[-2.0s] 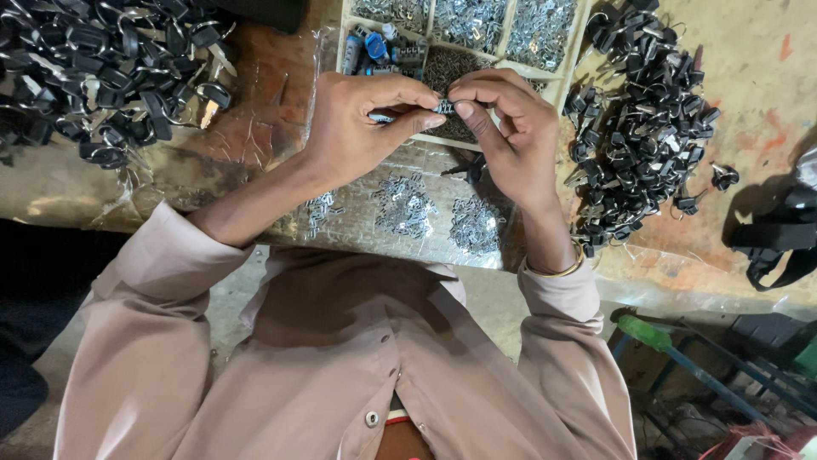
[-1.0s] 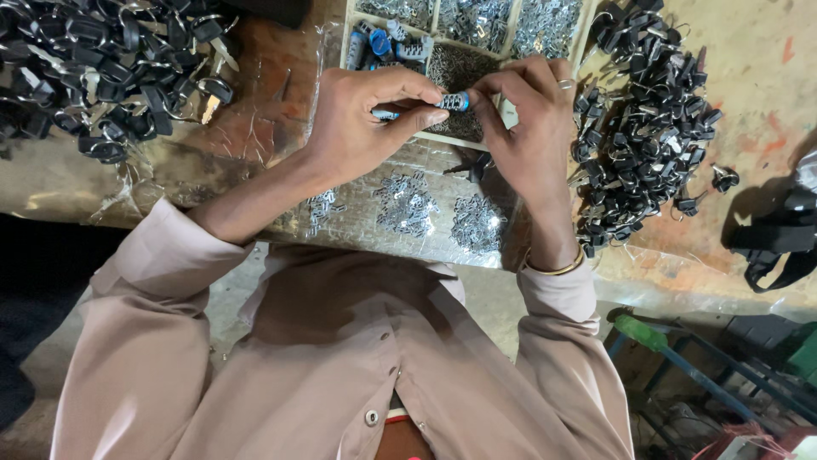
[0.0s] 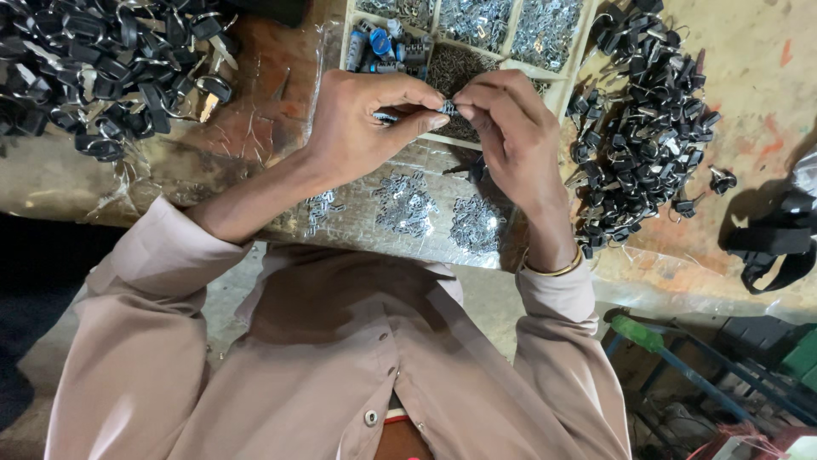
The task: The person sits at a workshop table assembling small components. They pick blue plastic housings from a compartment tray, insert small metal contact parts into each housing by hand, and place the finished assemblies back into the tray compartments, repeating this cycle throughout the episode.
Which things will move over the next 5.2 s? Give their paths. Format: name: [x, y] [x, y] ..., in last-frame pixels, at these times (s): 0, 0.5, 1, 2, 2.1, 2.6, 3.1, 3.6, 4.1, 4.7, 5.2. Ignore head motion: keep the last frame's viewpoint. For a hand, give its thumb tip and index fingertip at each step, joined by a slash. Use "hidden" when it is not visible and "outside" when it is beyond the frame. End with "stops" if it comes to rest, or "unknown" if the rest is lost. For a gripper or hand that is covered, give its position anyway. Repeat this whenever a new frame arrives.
blue-capped lock cylinder: [448, 107] [452, 101] [450, 92] [374, 226] [377, 229] [378, 227] [352, 225] [395, 233] [398, 236] [401, 245] [392, 235]
left hand: [439, 118]/[438, 97] [441, 113]/[438, 94] [438, 100]/[433, 82] [368, 239]/[364, 220] [374, 241]/[369, 222] [368, 243]/[365, 230] [349, 239]/[340, 223] [387, 247]/[382, 228] [387, 248]/[386, 232] [391, 257]/[388, 242] [385, 247]/[379, 232]
right hand: [465, 104]/[464, 93] [478, 96]/[472, 79] [476, 177]/[482, 167] [398, 238]/[397, 228] [399, 238]/[393, 227] [390, 238]/[385, 221] [386, 251]/[383, 240] [419, 239]/[422, 229] [408, 246]/[430, 220] [437, 244]/[452, 226] [429, 254]/[433, 247]

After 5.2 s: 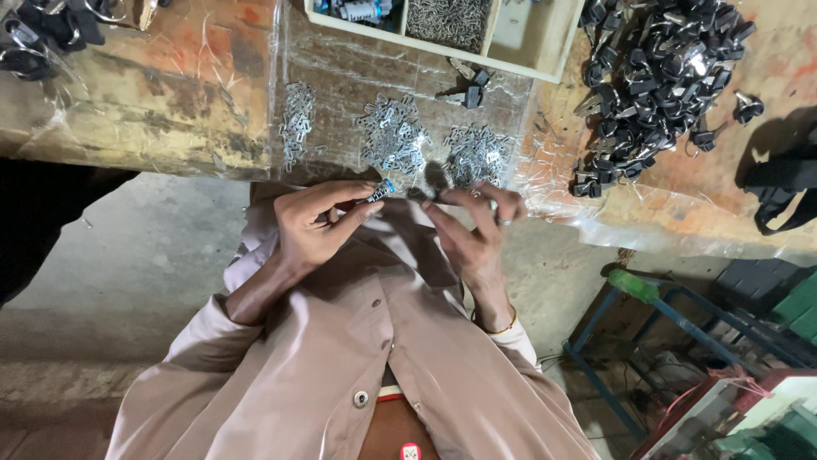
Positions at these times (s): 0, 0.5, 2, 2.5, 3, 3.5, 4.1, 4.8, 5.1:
right hand: [422, 211]/[425, 203] [406, 201]/[406, 190] [413, 197]/[423, 190] [405, 206]/[406, 192] [401, 202]/[409, 181] [399, 201]/[401, 193] [391, 202]/[400, 189] [401, 202]/[403, 195] [395, 196]/[399, 190]

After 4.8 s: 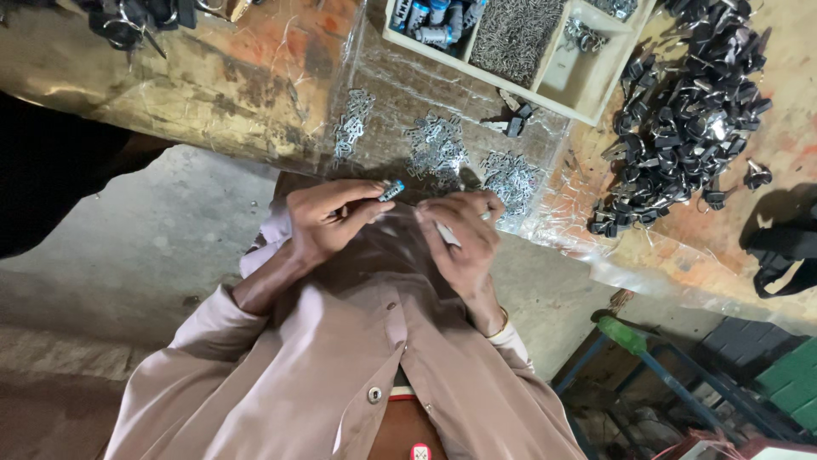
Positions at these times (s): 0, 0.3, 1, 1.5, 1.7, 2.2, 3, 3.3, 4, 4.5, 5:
blue-capped lock cylinder: [392, 190] [403, 191] [416, 214] [408, 210] [409, 208] [412, 209] hidden hidden hidden [501, 38] [511, 49]
bunch of black-headed keys: [513, 116] [513, 116] [513, 116] [535, 141] [558, 216] [452, 217] hidden hidden hidden hidden hidden
bunch of black-headed keys: hidden hidden hidden hidden hidden hidden hidden hidden [690, 176] [548, 128] [541, 135]
left hand: [382, 206]/[377, 187] [394, 207]/[387, 187] [400, 222]/[403, 212] [404, 214]/[407, 198] [402, 207]/[409, 194] [413, 222]/[407, 200] [427, 221]/[428, 201] [442, 148]/[445, 132] [466, 14]/outside [501, 41]/[513, 12] [498, 61]/[508, 29]
right hand: [419, 215]/[423, 208] [415, 208]/[420, 203] [410, 232]/[426, 210] [532, 155]/[556, 143] [531, 198]/[551, 194] [431, 220]/[434, 202] [646, 72]/[672, 35] [625, 126]/[644, 116] [641, 143]/[655, 158] [520, 142]/[533, 118] [524, 74]/[536, 62]

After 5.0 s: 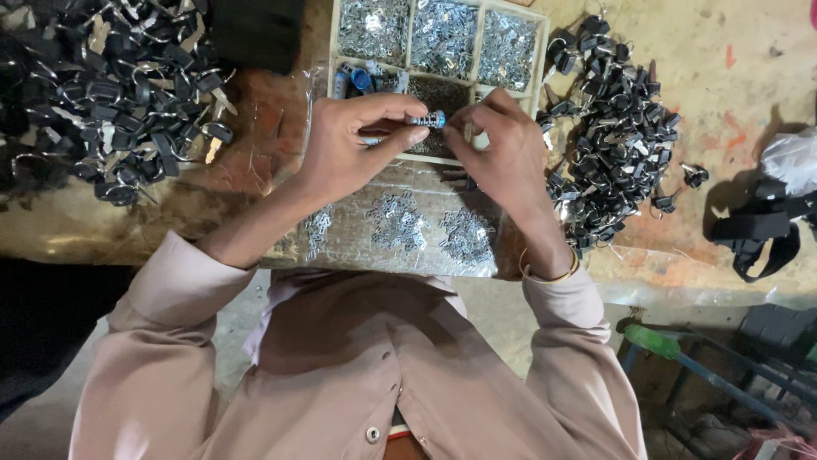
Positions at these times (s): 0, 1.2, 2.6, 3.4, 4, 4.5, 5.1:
blue-capped lock cylinder: [428, 120] [424, 138] stops
left hand: [420, 131]/[421, 106] [420, 150]/[419, 127] [424, 152]/[419, 131] [421, 153]/[417, 132] [422, 151]/[421, 127] stops
right hand: [451, 132]/[458, 121] [444, 140]/[446, 127] [446, 150]/[438, 133] [442, 145]/[438, 136] [447, 137]/[444, 122] [442, 145]/[443, 131] [439, 139]/[443, 131]

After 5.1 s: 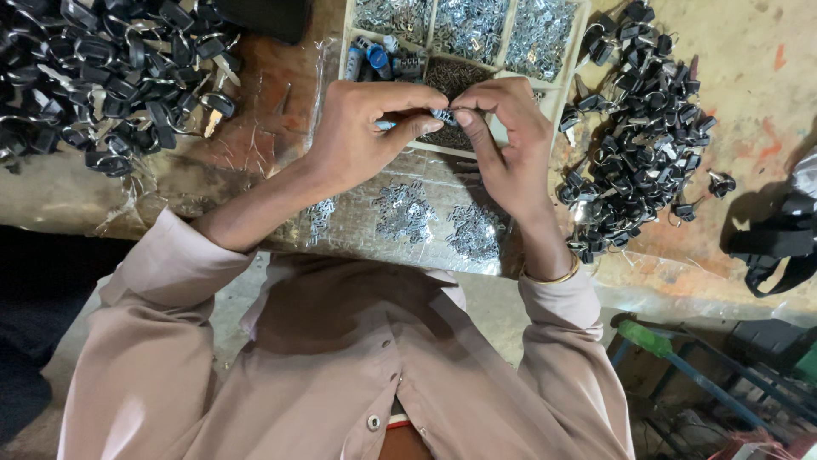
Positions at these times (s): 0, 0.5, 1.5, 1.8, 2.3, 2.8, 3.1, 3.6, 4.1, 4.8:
left hand: [435, 123]/[441, 98] [437, 125]/[436, 103] [431, 127]/[433, 108] [433, 128]/[434, 111] [432, 127]/[433, 109] [432, 124]/[433, 105] [431, 125]/[432, 106] [432, 131]/[433, 114] stops
right hand: [458, 113]/[463, 104] [454, 112]/[458, 104] [469, 115]/[463, 108] [458, 119]/[454, 111] [451, 120]/[453, 106] [467, 112]/[468, 99] [460, 117]/[462, 102] [457, 127]/[457, 113] [463, 117]/[467, 106] [461, 130]/[458, 117]

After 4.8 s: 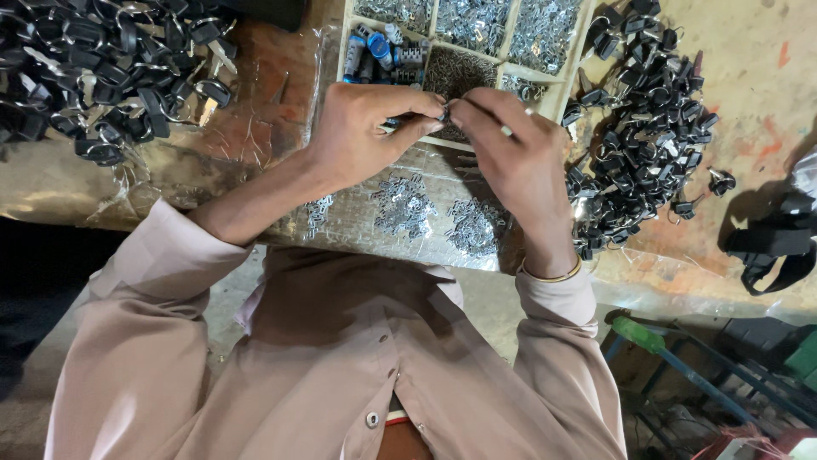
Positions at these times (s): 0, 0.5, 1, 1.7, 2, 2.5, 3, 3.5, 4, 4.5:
blue-capped lock cylinder: [446, 112] [447, 112] [450, 94] [374, 200] [377, 242] [383, 239] [385, 238] [390, 234] [395, 233] [327, 223]
blue-capped lock cylinder: [389, 124] [386, 120] [381, 106] hidden hidden hidden hidden hidden hidden hidden
left hand: [435, 121]/[438, 107] [433, 119]/[436, 103] [437, 102]/[434, 82] [366, 208]/[358, 193] [369, 251]/[366, 232] [375, 251]/[371, 234] [377, 248]/[374, 231] [380, 244]/[378, 228] [384, 245]/[382, 230] [324, 237]/[313, 224]
right hand: [464, 122]/[461, 108] [467, 114]/[464, 98] [494, 153]/[496, 142] [418, 260]/[435, 236] [416, 260]/[438, 234] [426, 255]/[431, 248] [426, 253]/[439, 242] [406, 246]/[416, 238] [405, 245]/[404, 233] [374, 238]/[366, 221]

